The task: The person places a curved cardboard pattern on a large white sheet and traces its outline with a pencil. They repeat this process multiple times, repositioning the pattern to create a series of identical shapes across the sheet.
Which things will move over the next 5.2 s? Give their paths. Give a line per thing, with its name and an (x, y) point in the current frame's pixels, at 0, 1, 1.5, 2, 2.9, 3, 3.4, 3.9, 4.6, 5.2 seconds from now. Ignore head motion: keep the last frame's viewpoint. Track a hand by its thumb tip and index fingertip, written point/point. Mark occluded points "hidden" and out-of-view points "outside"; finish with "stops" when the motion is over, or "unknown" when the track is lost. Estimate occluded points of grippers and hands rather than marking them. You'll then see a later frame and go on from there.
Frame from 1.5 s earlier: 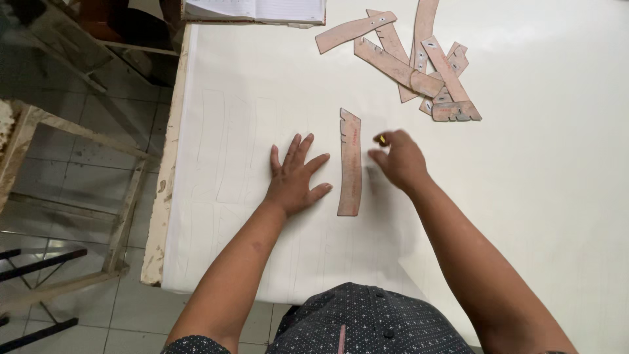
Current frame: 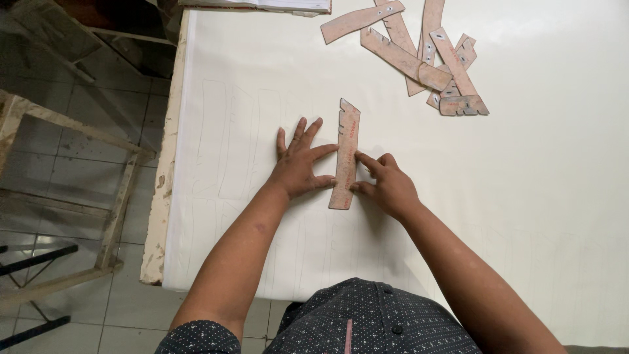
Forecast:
curved notched cardboard pattern: (347, 154) (333, 142) (321, 135) (321, 142) (322, 122) (323, 121) (324, 115) (328, 119) (330, 134) (332, 151)
thin yellow pencil: hidden hidden (307, 138) (304, 173) (324, 99) (326, 97) (328, 85) (332, 74) (352, 90) (345, 203)
left hand: (337, 187)/(338, 150) (321, 172)/(324, 137) (332, 191)/(330, 167) (336, 198)/(337, 175) (338, 147)/(319, 121) (340, 145)/(319, 118) (337, 138)/(317, 116) (332, 156)/(326, 127) (319, 160)/(329, 132) (323, 187)/(337, 152)
right hand: (353, 187)/(358, 153) (340, 175)/(345, 142) (312, 141)/(313, 143) (296, 178)/(299, 179) (321, 103)/(320, 108) (322, 99)/(321, 103) (321, 85)/(322, 87) (324, 75)/(325, 75) (347, 86)/(348, 88) (341, 203)/(342, 203)

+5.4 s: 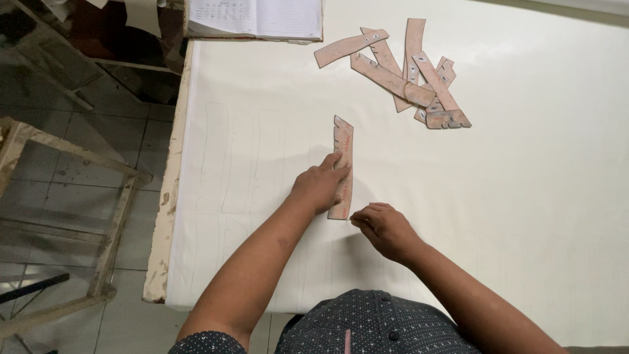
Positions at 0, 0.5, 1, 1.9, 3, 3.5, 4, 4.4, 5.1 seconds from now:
curved notched cardboard pattern: (343, 167) (347, 166) (348, 157) (316, 182) (123, 150) (123, 142) (133, 143) (137, 146) (144, 146)
thin yellow pencil: (358, 220) (341, 217) (390, 169) (390, 220) (338, 179) (343, 187) (355, 188) (364, 191) (366, 191)
left hand: (336, 202)/(347, 167) (338, 201)/(350, 166) (363, 207)/(338, 170) (320, 208)/(344, 213) (125, 174)/(143, 173) (123, 166)/(138, 162) (136, 168)/(150, 167) (150, 170)/(160, 179) (154, 171)/(162, 179)
right hand: (356, 221)/(356, 220) (340, 219)/(338, 217) (386, 157)/(382, 175) (387, 204)/(377, 221) (336, 165)/(321, 169) (349, 169)/(329, 170) (359, 173)/(340, 174) (366, 178)/(347, 179) (367, 178)/(349, 178)

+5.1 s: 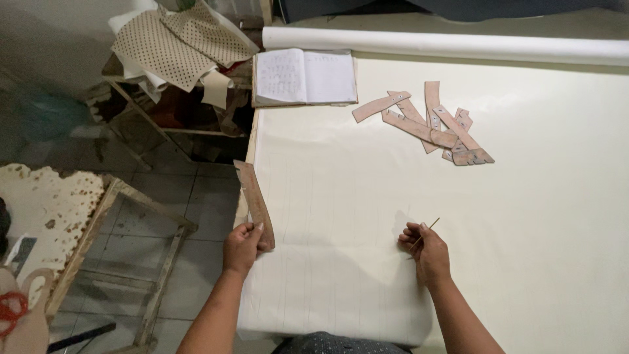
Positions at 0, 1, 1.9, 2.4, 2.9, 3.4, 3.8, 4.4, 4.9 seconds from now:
curved notched cardboard pattern: (255, 205) (257, 203) (255, 189) (252, 180) (249, 183) (247, 191) (244, 192) (236, 187) (235, 187)
thin yellow pencil: (425, 235) (404, 250) (368, 163) (364, 156) (358, 191) (347, 240) (349, 229) (315, 157) (304, 204)
left hand: (262, 223)/(264, 230) (261, 225)/(262, 229) (259, 215)/(261, 219) (257, 209)/(259, 215) (255, 212)/(258, 216) (253, 220)/(255, 223) (252, 221)/(254, 224) (246, 217)/(249, 220) (246, 218)/(247, 220)
right hand: (425, 225)/(408, 226) (395, 245)/(391, 241) (364, 161)/(361, 159) (357, 151)/(355, 151) (358, 188)/(351, 189) (339, 237)/(336, 235) (340, 224)/(334, 225) (309, 154)/(306, 152) (300, 201)/(295, 203)

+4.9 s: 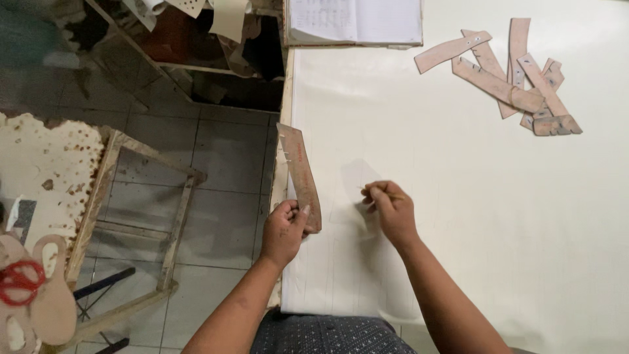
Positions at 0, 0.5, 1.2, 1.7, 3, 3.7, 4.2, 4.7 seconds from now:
curved notched cardboard pattern: (302, 177) (302, 176) (302, 178) (305, 181) (168, 179) (95, 175) stops
thin yellow pencil: (381, 193) (364, 235) (337, 132) (330, 124) hidden hidden (524, 252) hidden
left hand: (307, 209)/(305, 208) (307, 213)/(307, 213) (303, 212)/(302, 214) (301, 209)/(301, 209) (120, 227)/(122, 221) (285, 257)/(280, 237) (375, 278)/(365, 249) (403, 269)/(396, 241)
right hand: (376, 190)/(367, 190) (356, 234)/(350, 228) (333, 127)/(328, 123) (326, 118)/(321, 117) (353, 241)/(352, 219) (351, 256)/(351, 233) (519, 256)/(518, 247) (578, 176)/(581, 161)

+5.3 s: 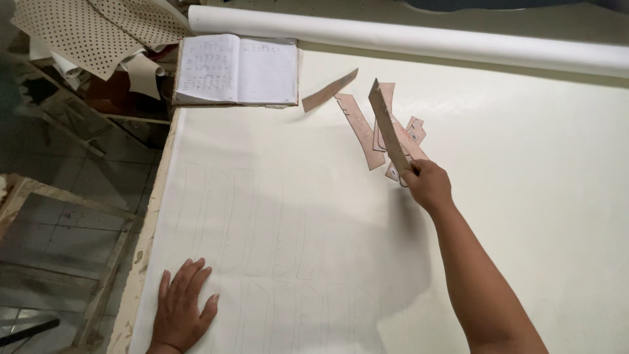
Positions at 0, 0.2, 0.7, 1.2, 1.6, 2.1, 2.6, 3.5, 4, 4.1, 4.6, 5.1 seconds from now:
curved notched cardboard pattern: (389, 133) (378, 172) (331, 269) (275, 249) (289, 260) (285, 254) (285, 254) (331, 226) (339, 225) (337, 224) (326, 218) (330, 227)
left hand: (213, 297)/(206, 270) (259, 286)/(253, 269) (337, 281)/(337, 294) (274, 251)/(282, 261) (287, 261)/(293, 268) (310, 265)/(310, 259) (297, 278)/(305, 233) (305, 276)/(297, 248) (323, 263)/(328, 226) (324, 264)/(327, 223) (323, 255)/(319, 222) (323, 261)/(324, 228)
right hand: (404, 173)/(405, 173) (386, 224)/(388, 223) (354, 301)/(352, 305) (361, 252)/(362, 254) (336, 196)/(339, 196) (314, 258)/(313, 260) (294, 334)/(293, 332) (339, 255)/(346, 242) (350, 255)/(355, 230) (349, 255)/(354, 230) (343, 236)/(344, 230) (348, 263)/(351, 236)

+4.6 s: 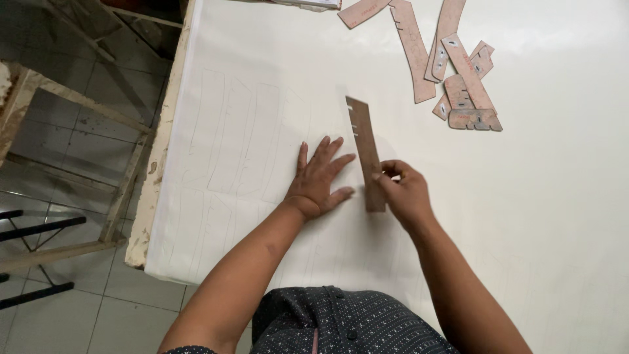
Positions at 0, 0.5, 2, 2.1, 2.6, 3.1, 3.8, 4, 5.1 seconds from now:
left hand: (351, 193)/(352, 157) (352, 200)/(357, 165) (353, 213)/(361, 162) (353, 214)/(361, 162) (352, 212)/(360, 161) (351, 211)/(359, 161) (351, 205)/(364, 185) (366, 196)/(367, 185) (374, 229)/(373, 215)
right hand: (377, 176)/(379, 169) (379, 205)/(385, 177) (372, 203)/(382, 176) (372, 203)/(382, 176) (371, 203)/(380, 176) (371, 202)/(380, 175) (371, 203)/(380, 176) (378, 190)/(381, 173) (352, 195)/(353, 197)

